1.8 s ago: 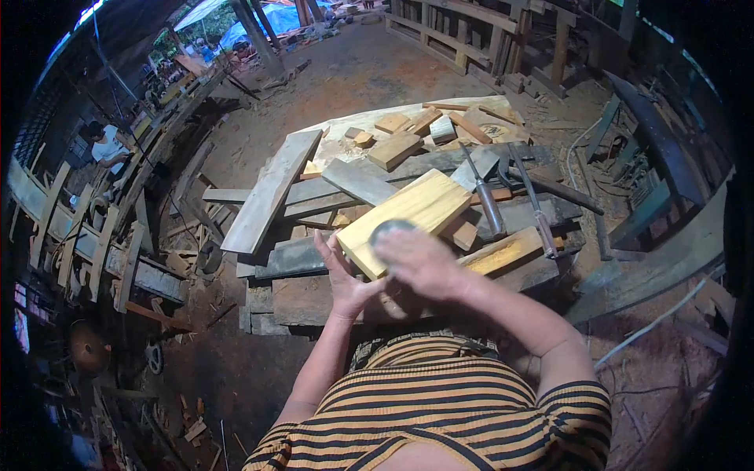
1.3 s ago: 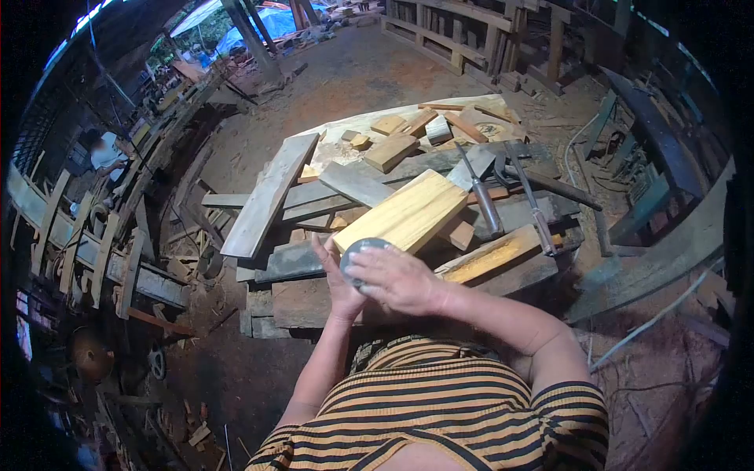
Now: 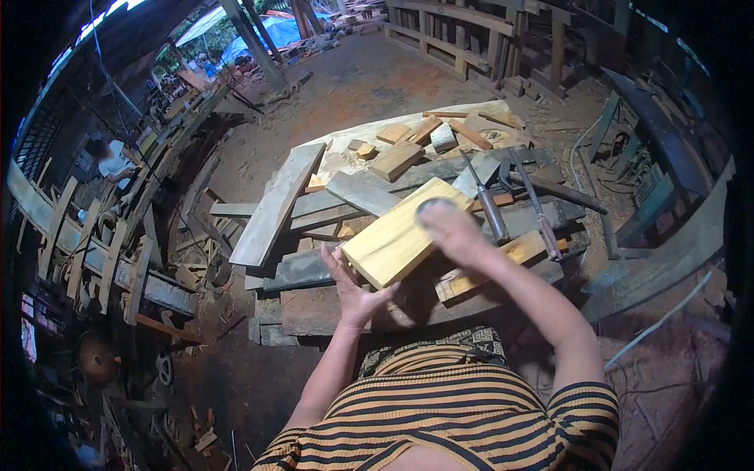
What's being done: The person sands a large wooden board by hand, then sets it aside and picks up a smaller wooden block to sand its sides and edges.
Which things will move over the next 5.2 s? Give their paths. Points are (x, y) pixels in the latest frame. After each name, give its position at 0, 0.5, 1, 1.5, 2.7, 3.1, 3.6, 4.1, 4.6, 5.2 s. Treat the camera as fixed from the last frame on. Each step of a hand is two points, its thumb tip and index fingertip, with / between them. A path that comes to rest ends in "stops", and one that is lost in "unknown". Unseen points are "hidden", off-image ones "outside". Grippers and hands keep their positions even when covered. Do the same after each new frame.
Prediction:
thick yellow wooden block: (405, 232) (406, 232) (408, 229) (409, 227) (411, 226) (412, 226) (409, 232) (411, 232) (419, 235) (421, 227)
round gray sanding disc: (437, 214) (416, 226) (370, 238) (368, 256) (392, 258) (382, 245) (404, 206) (427, 205) (478, 199) (481, 194)
left hand: (397, 286)/(323, 244) (397, 286)/(324, 242) (398, 285)/(322, 244) (399, 283)/(323, 247) (400, 287)/(328, 242) (400, 286)/(328, 242) (402, 285)/(329, 245) (402, 287)/(329, 246) (406, 299)/(367, 245) (394, 271)/(383, 245)
right hand: (427, 229)/(424, 222) (411, 245)/(403, 235) (367, 261)/(353, 245) (368, 281)/(354, 260) (392, 287)/(382, 270) (376, 270)/(368, 256) (395, 220)/(390, 212) (418, 219)/(411, 210) (469, 211)/(468, 195) (478, 198)/(474, 186)

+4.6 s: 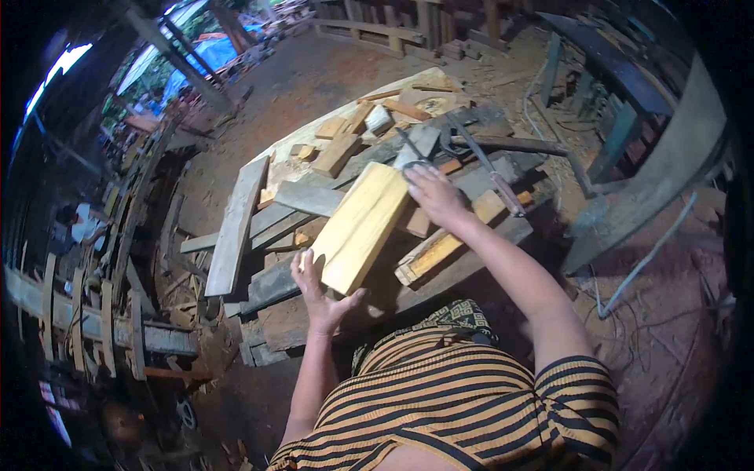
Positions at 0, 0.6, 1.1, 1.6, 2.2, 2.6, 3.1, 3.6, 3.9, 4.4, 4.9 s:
thick yellow wooden block: (360, 227) (359, 219) (333, 200) (327, 212) (329, 214) (317, 211) (299, 223) (305, 226) (322, 216) (334, 210) (334, 211)
round gray sanding disc: (418, 174) (420, 168) (297, 246) (342, 179) (348, 175) (344, 166) (395, 194) (407, 189) (414, 187) (301, 248) (370, 158)
short reddish-brown wood plank: (412, 220) (412, 220) (412, 220) (412, 220) (412, 220) (412, 220) (372, 208) (393, 188) (404, 189) (410, 197) (410, 197)
left hand: (365, 293)/(310, 250) (343, 270)/(324, 247) (314, 255)/(298, 240) (325, 255)/(304, 242) (327, 257)/(304, 244) (313, 253)/(293, 241) (289, 260)/(272, 253) (294, 263)/(277, 255) (316, 250)/(295, 241) (325, 252)/(310, 237) (328, 259)/(313, 237)
right hand: (410, 189)/(407, 173) (416, 173)/(412, 162) (304, 271)/(284, 257) (330, 197)/(326, 186) (337, 196)/(332, 182) (337, 176)/(334, 165) (388, 215)/(382, 197) (400, 204)/(398, 187) (409, 203)/(407, 186) (327, 262)/(291, 259) (362, 164)/(361, 153)

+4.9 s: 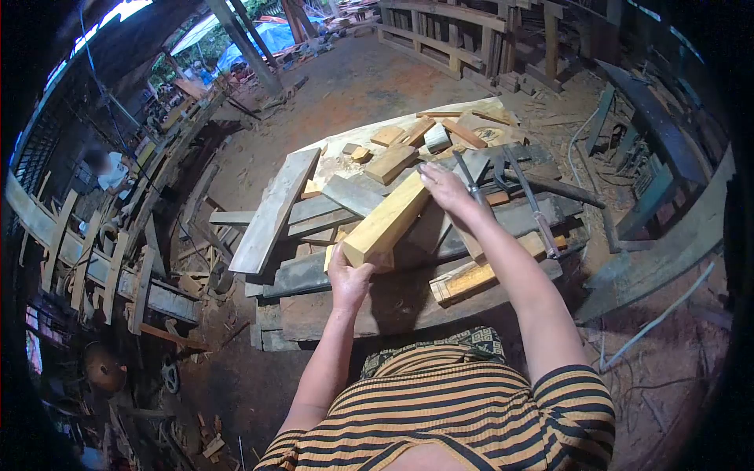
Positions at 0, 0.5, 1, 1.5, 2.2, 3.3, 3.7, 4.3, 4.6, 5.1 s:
thick yellow wooden block: (390, 218) (390, 218) (393, 212) (395, 210) (394, 210) (389, 213) (388, 216) (383, 214) (367, 207) (410, 221)
round gray sanding disc: (429, 174) (405, 183) (358, 236) (356, 239) (351, 246) (366, 231) (425, 170) (458, 167) (502, 183) (373, 264)
left hand: (375, 262)/(363, 237) (374, 259)/(362, 239) (368, 256)/(356, 237) (372, 251)/(358, 234) (372, 250)/(359, 233) (377, 256)/(362, 241) (377, 259)/(363, 238) (369, 237)/(354, 224) (323, 223)/(328, 216) (339, 237)/(367, 230)
right hand: (421, 178)/(421, 167) (401, 192)/(394, 180) (365, 260)/(346, 238) (357, 267)/(341, 243) (359, 266)/(343, 246) (371, 258)/(357, 235) (418, 174)/(417, 165) (452, 159)/(447, 161) (506, 173)/(499, 169) (375, 288)/(355, 269)

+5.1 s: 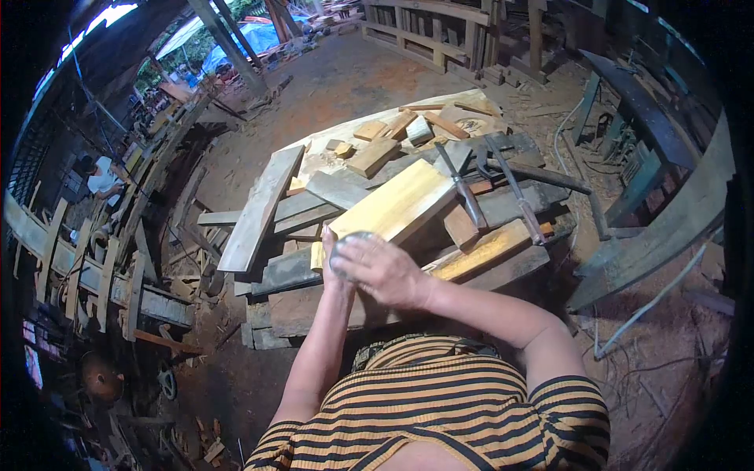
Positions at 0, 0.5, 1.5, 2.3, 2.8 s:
round gray sanding disc: (355, 254) (406, 204) (427, 164) (400, 223) (414, 200)
right hand: (358, 278)/(337, 259) (398, 217)/(395, 207) (415, 167)/(416, 160) (392, 246)/(389, 235) (403, 214)/(402, 207)

